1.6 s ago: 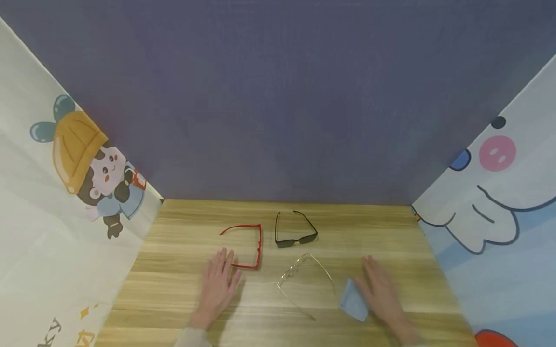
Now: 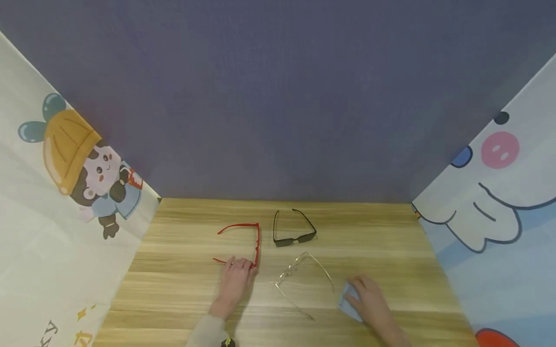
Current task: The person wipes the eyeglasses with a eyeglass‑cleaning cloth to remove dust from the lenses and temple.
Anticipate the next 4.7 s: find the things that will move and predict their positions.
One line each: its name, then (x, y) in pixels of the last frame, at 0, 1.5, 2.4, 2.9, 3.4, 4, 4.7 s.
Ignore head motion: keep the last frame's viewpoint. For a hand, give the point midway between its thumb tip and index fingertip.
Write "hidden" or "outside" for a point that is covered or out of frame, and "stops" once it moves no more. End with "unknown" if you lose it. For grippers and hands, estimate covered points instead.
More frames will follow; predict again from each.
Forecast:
red-framed sunglasses: (256, 246) (258, 248) (288, 250) (296, 250) (302, 252) stops
light blue cleaning cloth: (349, 300) (339, 277) (311, 268) (307, 271) (306, 273) (314, 265) (308, 275)
left hand: (256, 271) (263, 269) (290, 276) (298, 280) (302, 282) stops
right hand: (350, 291) (346, 270) (311, 263) (304, 266) (301, 270) (309, 261) (303, 270)

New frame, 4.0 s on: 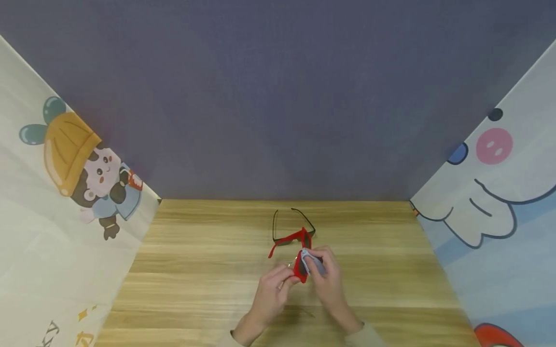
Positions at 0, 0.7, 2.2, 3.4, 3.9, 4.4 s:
light blue cleaning cloth: (312, 261) (306, 271) (311, 261) (307, 273) (318, 260) (315, 257)
right hand: (308, 258) (302, 267) (307, 259) (301, 270) (316, 256) (311, 252)

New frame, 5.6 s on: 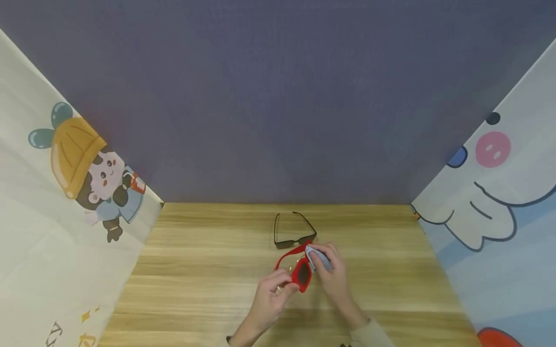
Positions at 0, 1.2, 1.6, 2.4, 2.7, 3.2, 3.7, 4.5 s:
light blue cleaning cloth: (318, 258) (317, 258) (317, 258) (319, 260) (318, 260) (322, 257) (322, 258) (305, 276)
right hand: (313, 253) (313, 253) (314, 253) (313, 256) (313, 256) (317, 251) (318, 252) (298, 271)

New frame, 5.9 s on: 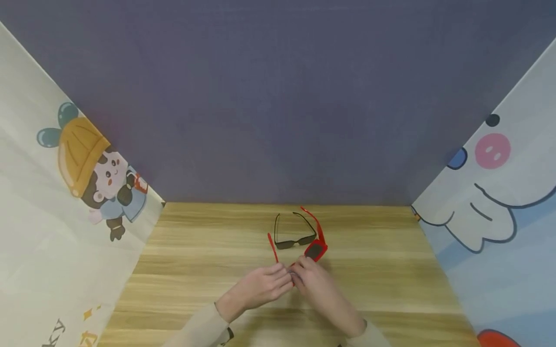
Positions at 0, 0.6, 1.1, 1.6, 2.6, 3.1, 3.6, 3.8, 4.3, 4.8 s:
red-framed sunglasses: (306, 258) (306, 260) (306, 261) (307, 261) (307, 262) (308, 264) (308, 266) (304, 275) (302, 281) (307, 271)
light blue cleaning cloth: (296, 274) (296, 271) (295, 277) (296, 273) (295, 279) (298, 274) (300, 277) (303, 278) (311, 277) (316, 266)
left hand: (289, 282) (290, 285) (289, 284) (290, 285) (288, 287) (288, 288) (290, 290) (285, 296) (282, 303) (290, 293)
right hand: (292, 276) (298, 272) (293, 278) (297, 274) (291, 281) (298, 275) (299, 276) (303, 273) (312, 275) (317, 267)

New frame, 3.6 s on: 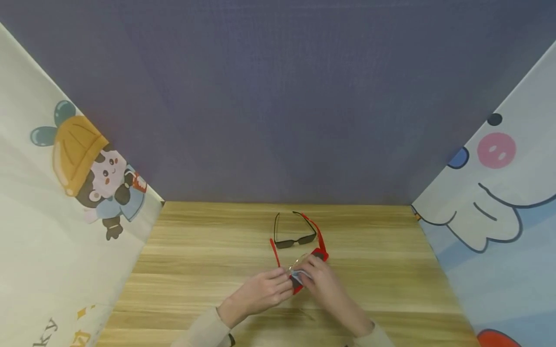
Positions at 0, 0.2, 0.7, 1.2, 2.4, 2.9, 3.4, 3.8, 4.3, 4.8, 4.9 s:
red-framed sunglasses: (308, 266) (303, 275) (301, 281) (306, 271) (308, 272) (303, 285) stops
light blue cleaning cloth: (300, 277) (303, 278) (310, 277) (316, 266) (316, 267) (321, 271) (312, 277) (315, 277) (321, 272) (313, 280) (313, 281)
left hand: (289, 290) (284, 297) (281, 303) (289, 293) (289, 295) (285, 306) stops
right hand: (299, 276) (302, 273) (312, 275) (316, 267) (313, 269) (320, 272) (312, 277) (314, 277) (319, 272) (310, 281) (310, 280)

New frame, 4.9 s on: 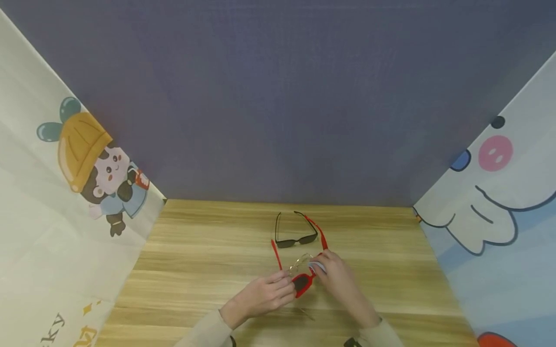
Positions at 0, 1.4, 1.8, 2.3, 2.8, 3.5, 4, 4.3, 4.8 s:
red-framed sunglasses: (309, 273) (290, 248) (289, 238) (285, 238) (285, 239) (284, 239) (272, 239) (279, 240) (279, 241)
light blue cleaning cloth: (317, 268) (319, 263) (302, 266) (296, 268) (289, 274) (289, 277) (294, 287) (289, 281) (288, 277)
left hand: (292, 291) (284, 263) (279, 254) (286, 257) (287, 260) (285, 257) (275, 251) (280, 257) (281, 259)
right hand: (315, 268) (323, 260) (312, 266) (300, 275) (289, 276) (289, 280) (291, 291) (286, 283) (285, 280)

